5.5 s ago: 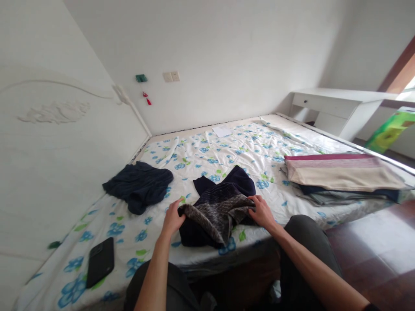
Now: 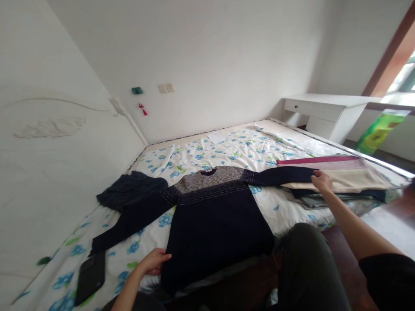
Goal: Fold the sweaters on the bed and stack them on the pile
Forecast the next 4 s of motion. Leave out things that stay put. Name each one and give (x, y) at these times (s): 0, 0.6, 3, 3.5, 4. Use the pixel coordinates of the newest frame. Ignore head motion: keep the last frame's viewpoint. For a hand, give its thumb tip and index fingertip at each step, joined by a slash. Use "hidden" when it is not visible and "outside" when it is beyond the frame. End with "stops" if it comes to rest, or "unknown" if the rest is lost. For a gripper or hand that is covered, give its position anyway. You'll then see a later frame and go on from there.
left hand: (178, 253)/(164, 255) (174, 267)/(167, 263) (188, 214)/(193, 210) (192, 215)/(192, 209) (193, 215)/(191, 211)

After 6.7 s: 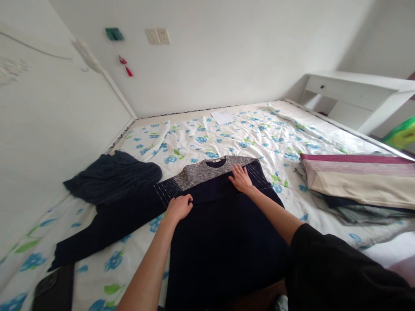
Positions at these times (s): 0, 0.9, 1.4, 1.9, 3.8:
left hand: (191, 205)/(192, 201) (201, 214)/(194, 197) stops
right hand: (229, 177)/(230, 167) (250, 172)/(253, 165) (257, 163)/(259, 163) (250, 162)/(252, 155) (274, 187)/(267, 185)

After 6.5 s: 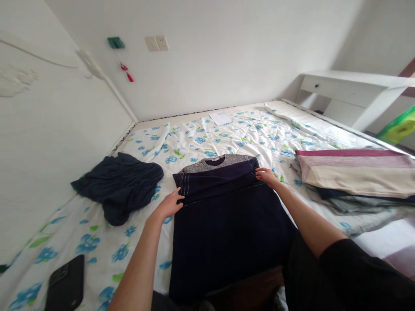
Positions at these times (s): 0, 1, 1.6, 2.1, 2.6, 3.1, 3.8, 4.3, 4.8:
left hand: (183, 205)/(184, 199) (186, 210)/(184, 208) (185, 203)/(186, 202) (189, 197)/(193, 196) (190, 199)/(189, 199) (196, 192)/(192, 196) (193, 195)/(188, 185) (224, 192)/(225, 183) (192, 176)/(182, 173)

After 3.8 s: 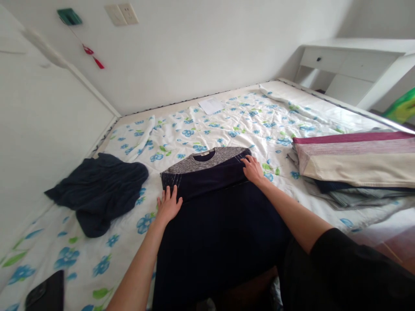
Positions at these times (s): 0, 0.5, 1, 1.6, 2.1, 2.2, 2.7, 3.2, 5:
navy sweater with grey yoke: (217, 213) (216, 211) (216, 211) (216, 211) (216, 211) (216, 211) (216, 211) (217, 215) (221, 226)
left hand: (180, 197)/(175, 186) (214, 192)/(215, 181) (179, 176)/(169, 172) (177, 177)/(168, 172) (177, 178)/(169, 172) (177, 178)/(169, 172) (175, 181)/(169, 174) (168, 202)/(158, 193) (173, 242)/(168, 241)
right hand: (245, 168)/(240, 160) (223, 198)/(217, 182) (225, 192)/(221, 179) (207, 176)/(207, 165) (214, 181)/(213, 171) (228, 173)/(228, 163) (248, 166)/(247, 159) (245, 165)/(252, 170) (276, 221)/(286, 217)

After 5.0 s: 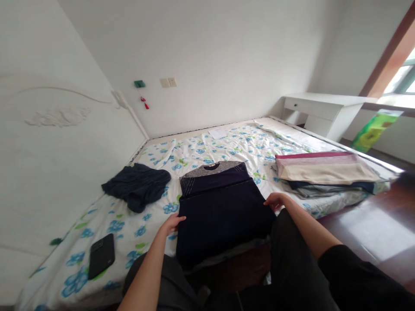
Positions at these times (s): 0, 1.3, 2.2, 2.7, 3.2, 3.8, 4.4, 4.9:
left hand: (190, 216)/(186, 216) (188, 241)/(180, 239) (183, 202)/(181, 205) (184, 192)/(183, 192) (191, 179)/(190, 181) (176, 201)/(176, 196) (183, 221)/(177, 216) (176, 221)/(172, 214)
right hand: (260, 206)/(267, 203) (265, 212)/(274, 210) (255, 185)/(255, 186) (249, 174)/(247, 176) (237, 171)/(239, 173) (256, 181)/(257, 179) (259, 198)/(261, 194) (262, 198)/(265, 195)

